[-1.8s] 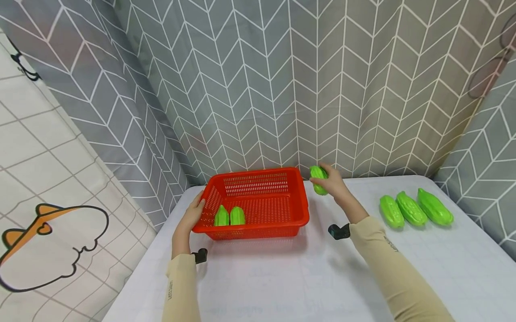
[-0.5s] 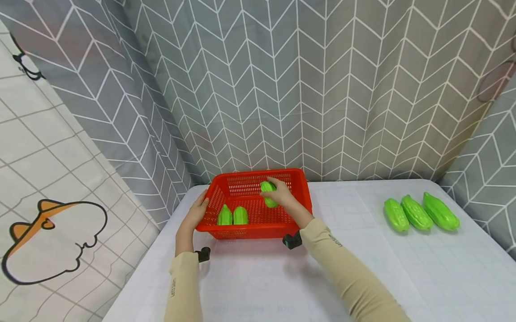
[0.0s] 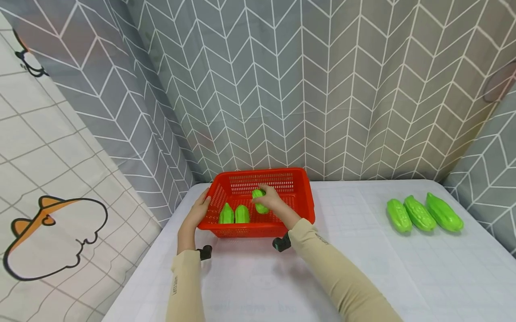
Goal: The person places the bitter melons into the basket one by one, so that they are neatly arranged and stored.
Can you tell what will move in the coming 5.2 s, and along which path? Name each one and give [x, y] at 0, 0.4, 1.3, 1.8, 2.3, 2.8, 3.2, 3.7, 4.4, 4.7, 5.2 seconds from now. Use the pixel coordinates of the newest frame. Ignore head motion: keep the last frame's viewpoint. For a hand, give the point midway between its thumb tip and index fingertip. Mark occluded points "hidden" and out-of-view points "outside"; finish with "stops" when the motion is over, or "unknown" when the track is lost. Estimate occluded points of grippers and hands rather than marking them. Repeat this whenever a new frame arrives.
green bitter melon: [260, 201] [256, 207] [255, 217] stops
right hand: [253, 193] [250, 200] [249, 210] [247, 210] [247, 208] [249, 207] [254, 203] [255, 199] [271, 186] [281, 181] [309, 178]

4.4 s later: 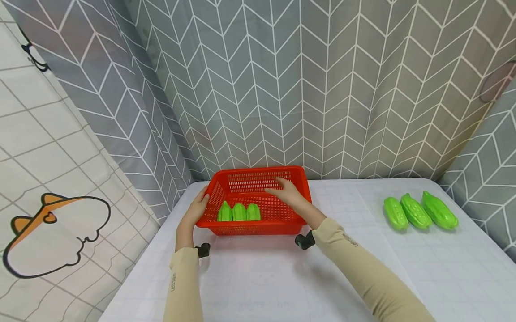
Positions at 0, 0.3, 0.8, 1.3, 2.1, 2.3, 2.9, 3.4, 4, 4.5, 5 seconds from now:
green bitter melon: [395, 213] [395, 213] [395, 213] [395, 213] [395, 213] [395, 213] [393, 213] [393, 213] [391, 211] [382, 202] [369, 193]
right hand: [270, 184] [280, 180] [308, 177] [348, 181] [393, 193] [396, 194] [400, 198] [393, 203] [393, 205] [384, 194] [367, 184]

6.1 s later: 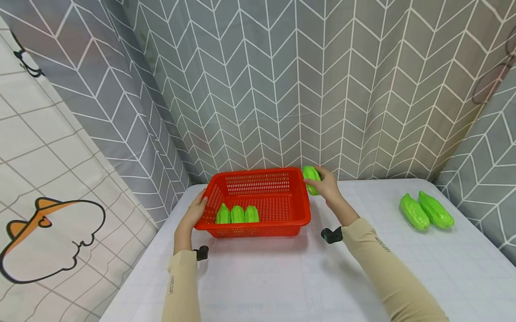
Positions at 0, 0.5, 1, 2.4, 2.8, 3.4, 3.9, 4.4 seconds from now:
green bitter melon: [311, 180] [289, 184] [271, 197] [265, 213] stops
right hand: [310, 173] [285, 177] [267, 191] [262, 208] [260, 209] [266, 201] [274, 190] [291, 182]

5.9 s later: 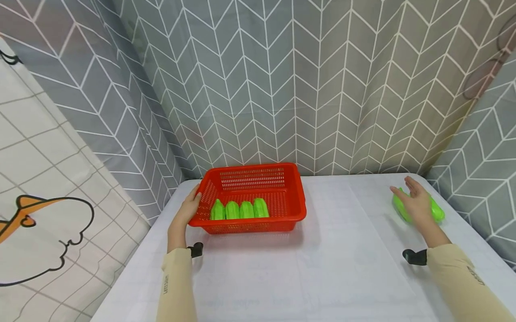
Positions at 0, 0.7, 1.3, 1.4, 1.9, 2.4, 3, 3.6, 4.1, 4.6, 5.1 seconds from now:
green bitter melon: [401, 206] [405, 205] [403, 204] [401, 204] [394, 198] [384, 192] [361, 182] [323, 177] [295, 176] [277, 187] [274, 199]
right hand: [402, 182] [408, 192] [405, 197] [404, 197] [397, 191] [386, 185] [362, 175] [322, 170] [293, 169] [274, 181] [269, 192]

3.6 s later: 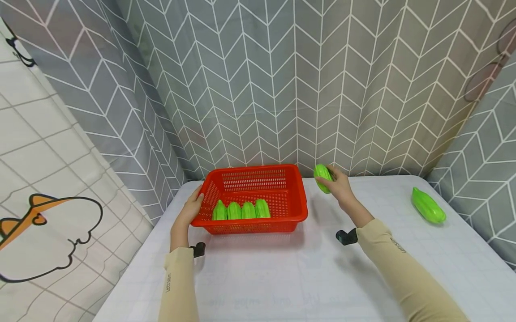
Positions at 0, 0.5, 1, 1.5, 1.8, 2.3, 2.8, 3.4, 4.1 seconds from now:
green bitter melon: [323, 178] [296, 178] [279, 188] [275, 200] [275, 202] [275, 206] stops
right hand: [323, 172] [294, 171] [275, 182] [271, 193] [270, 197] [270, 201] [269, 201] [270, 200] [271, 197]

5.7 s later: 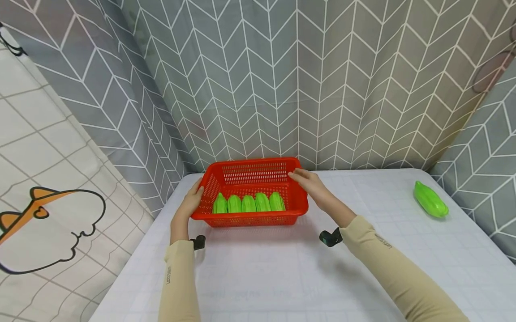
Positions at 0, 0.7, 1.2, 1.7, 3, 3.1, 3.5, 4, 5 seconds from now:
green bitter melon: [431, 199] [431, 199] [431, 199] [431, 199] [430, 193] [433, 192] [438, 198] [441, 200] [405, 187]
right hand: [293, 171] [322, 172] [341, 174] [367, 176] [436, 184] [439, 186] [442, 192] [447, 198] [411, 183]

